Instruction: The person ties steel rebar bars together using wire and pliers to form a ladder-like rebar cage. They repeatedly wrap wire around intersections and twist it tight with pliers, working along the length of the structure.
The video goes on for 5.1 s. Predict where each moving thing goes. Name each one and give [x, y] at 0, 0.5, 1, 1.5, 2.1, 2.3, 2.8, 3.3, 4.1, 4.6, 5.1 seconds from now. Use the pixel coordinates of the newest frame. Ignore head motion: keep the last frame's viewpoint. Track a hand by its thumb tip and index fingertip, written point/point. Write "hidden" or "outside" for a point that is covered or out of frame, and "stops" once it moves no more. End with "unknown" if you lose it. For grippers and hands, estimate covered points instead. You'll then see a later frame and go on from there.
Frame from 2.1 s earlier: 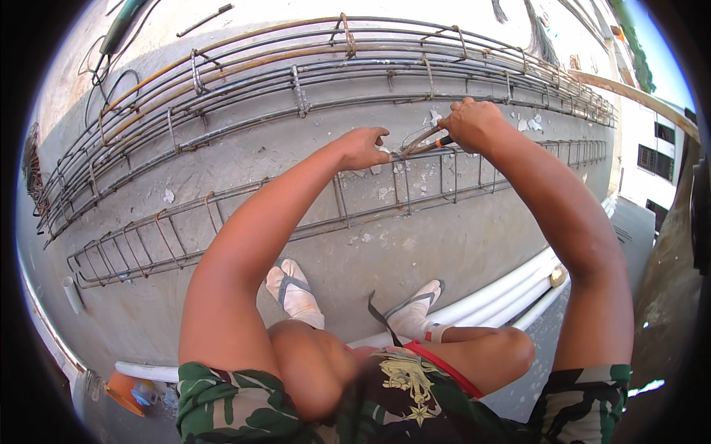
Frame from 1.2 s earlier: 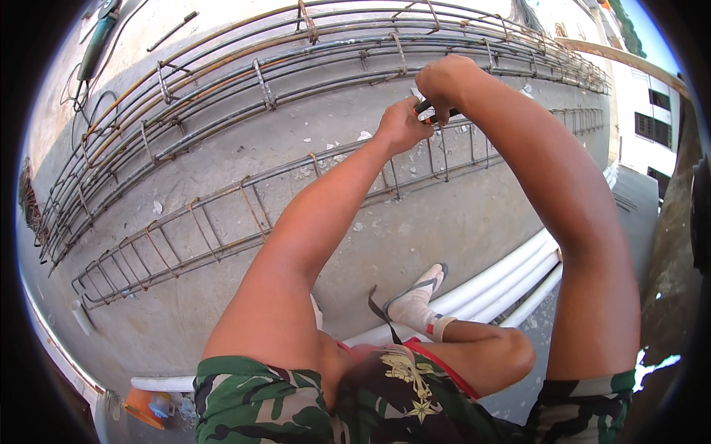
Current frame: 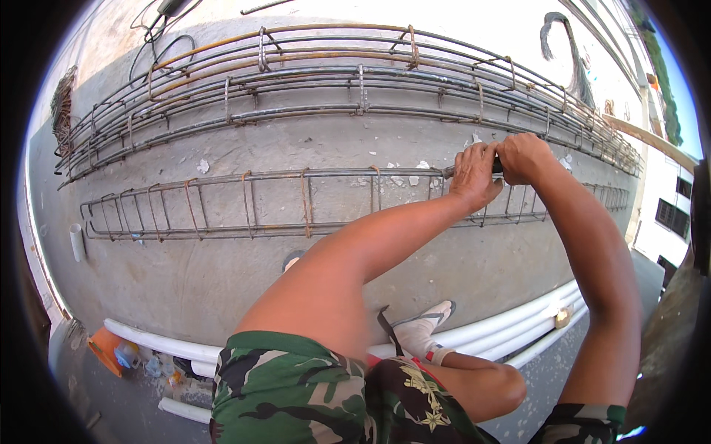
pliers with black and orange handles: [491, 166] [493, 156] [491, 181] [488, 204] [350, 215] [277, 214] [269, 218] [268, 210] stops
thin tie wire: hidden hidden hidden [430, 172] [435, 206] [434, 177] [397, 178] [367, 206] [388, 234] [382, 221] [383, 225]
left hand: [498, 174]/[495, 145] [498, 174]/[501, 151] [506, 182]/[503, 148] [429, 183]/[422, 173] [359, 200]/[353, 190] [289, 193]/[274, 184] [282, 193]/[258, 192] [350, 197]/[335, 193] [381, 219]/[369, 220] [358, 196]/[352, 190] [381, 218]/[380, 211]
right hand: [513, 172]/[511, 164] [506, 143]/[507, 133] [507, 165]/[508, 153] [501, 229]/[498, 224] [432, 210]/[438, 214] [431, 181]/[441, 194] [413, 172]/[406, 172] [382, 214]/[382, 213] [403, 243]/[397, 241] [410, 251]/[405, 247] [381, 230]/[375, 229]

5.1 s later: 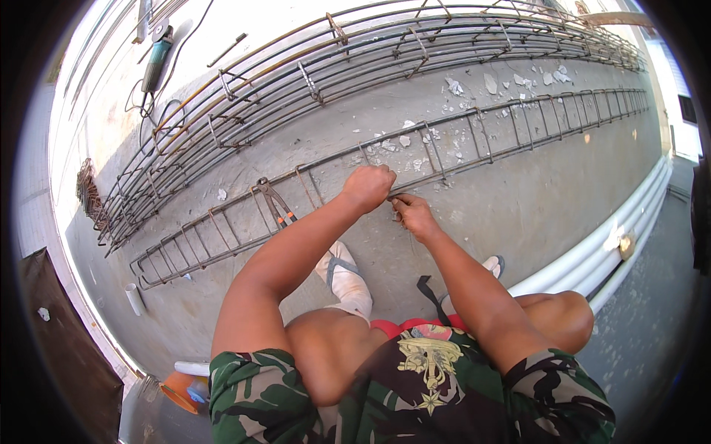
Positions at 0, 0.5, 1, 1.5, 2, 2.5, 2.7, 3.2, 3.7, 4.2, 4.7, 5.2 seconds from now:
left hand: [385, 186]/[383, 181] [375, 193]/[371, 193] [377, 217]/[379, 207] [373, 211]/[368, 198] [375, 202]/[380, 205] [380, 190]/[381, 191] [380, 187]/[379, 182] [363, 207]/[372, 189] [382, 198]/[382, 199] [388, 199]/[385, 200] [392, 196]/[386, 202] [319, 180]/[306, 182]
right hand: [393, 200]/[389, 201] [385, 200]/[384, 204] [386, 203]/[386, 203] [386, 204]/[389, 204] [387, 204]/[392, 208] [387, 205]/[392, 208] [387, 205]/[392, 209] [383, 204]/[390, 200] [389, 198]/[392, 198] [389, 209]/[393, 209] [398, 208]/[403, 209] [399, 198]/[405, 195]

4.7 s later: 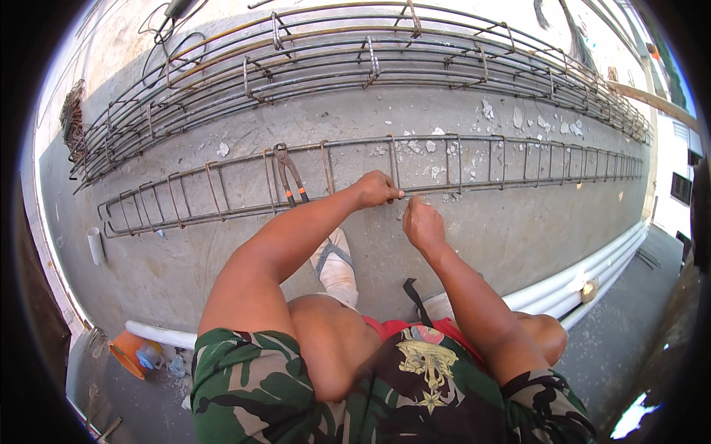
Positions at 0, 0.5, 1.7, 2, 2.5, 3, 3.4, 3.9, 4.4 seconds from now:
pliers with black and orange handles: [291, 180] [297, 194] [443, 218] [435, 217] [422, 219] [431, 239] [430, 237] [422, 239] [418, 247]
thin tie wire: [404, 198] [410, 202] [412, 211] [406, 209] [405, 207] hidden hidden hidden hidden
left hand: [403, 195]/[393, 199] [340, 162]/[322, 160] [407, 243]/[412, 233] [406, 245]/[409, 240] [410, 243]/[412, 240] [427, 234]/[434, 221] [423, 235]/[434, 230] [431, 242]/[439, 236] [428, 249]/[440, 236]
right hand: [407, 208]/[411, 210] [416, 201]/[417, 198] [469, 235]/[454, 207] [459, 231]/[452, 212] [448, 236]/[451, 229] [427, 253]/[432, 254] [445, 258]/[454, 248] [426, 268]/[448, 262] [435, 265]/[432, 276]

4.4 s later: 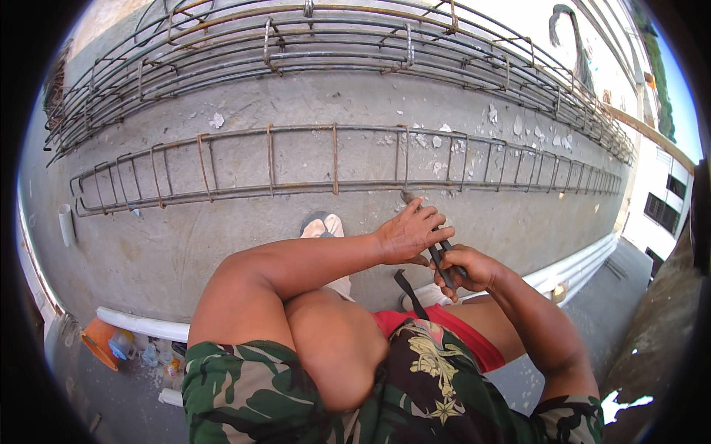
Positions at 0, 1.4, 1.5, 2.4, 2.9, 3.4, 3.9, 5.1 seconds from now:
pliers with black and orange handles: [435, 244] [435, 241] [432, 248] [450, 235] [474, 220] [470, 208] stops
thin tie wire: hidden hidden hidden [393, 186] [402, 219] [399, 189] [403, 182] [400, 123]
left hand: [431, 244]/[445, 232] [435, 247]/[448, 239] [436, 248]/[449, 236] [375, 186]/[386, 183] [401, 234]/[397, 234] [395, 175]/[385, 172] [397, 179]/[384, 178] [402, 102]/[398, 109]
right hand: [441, 261]/[435, 271] [442, 273]/[445, 271] [443, 267]/[433, 275] [465, 268]/[456, 258] [450, 221]/[455, 213] [414, 208]/[412, 209] [414, 188]/[411, 186] [401, 143]/[395, 142]

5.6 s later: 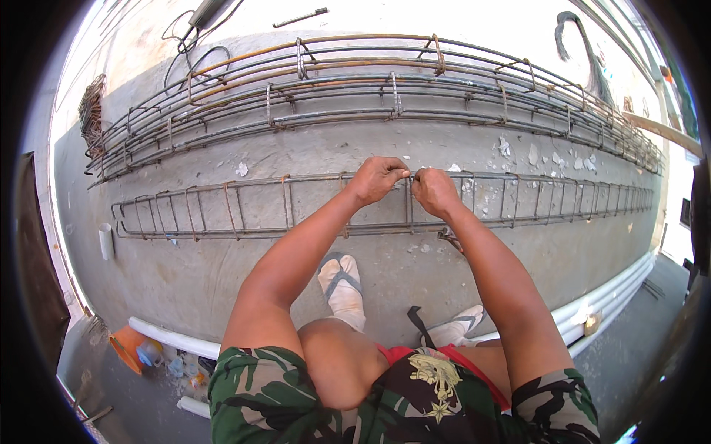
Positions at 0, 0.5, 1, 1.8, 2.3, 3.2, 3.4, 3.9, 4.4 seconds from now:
pliers with black and orange handles: [453, 241] [453, 241] [453, 241] [453, 241] [453, 241] [453, 241] [453, 241] [453, 241] [471, 247]
left hand: [406, 174]/[405, 172] [409, 198]/[407, 187] [409, 184]/[395, 173] [404, 180]/[398, 177] [404, 170]/[402, 170] [404, 170]/[399, 167] [400, 168]/[393, 169] [418, 163]/[409, 160] [407, 174]/[411, 166]
right hand: [415, 183]/[419, 185] [413, 174]/[417, 182] [414, 170]/[421, 176] [413, 176]/[416, 178] [411, 175]/[415, 176] [401, 156]/[403, 160] [401, 159]/[404, 164] [403, 188]/[403, 182] [468, 255]/[480, 222]

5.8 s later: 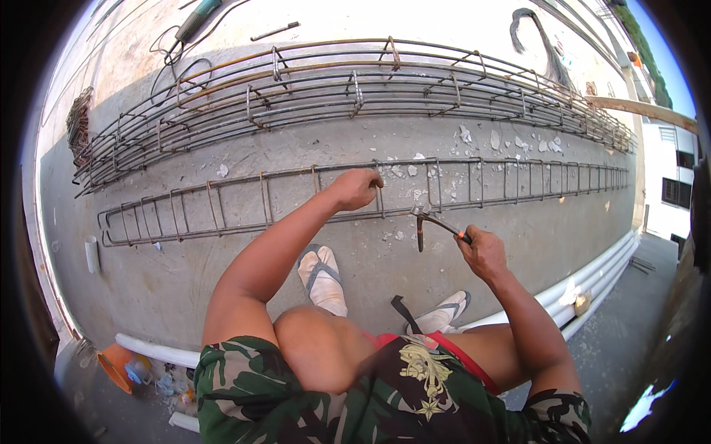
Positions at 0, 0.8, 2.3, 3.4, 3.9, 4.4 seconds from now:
pliers with black and orange handles: [438, 228] [414, 152] [399, 139] [417, 146] stops
thin tie wire: [380, 181] [373, 159] [381, 160] hidden hidden hidden
left hand: [379, 191]/[382, 179] [371, 158]/[366, 147] [378, 163]/[380, 161] [434, 153]/[422, 128] [432, 160]/[422, 134] [433, 154]/[424, 136]
right hand: [455, 239]/[469, 242] [435, 164]/[425, 151] [412, 135]/[417, 122] [436, 148]/[443, 147] [438, 148]/[444, 143] [441, 142]/[438, 133]

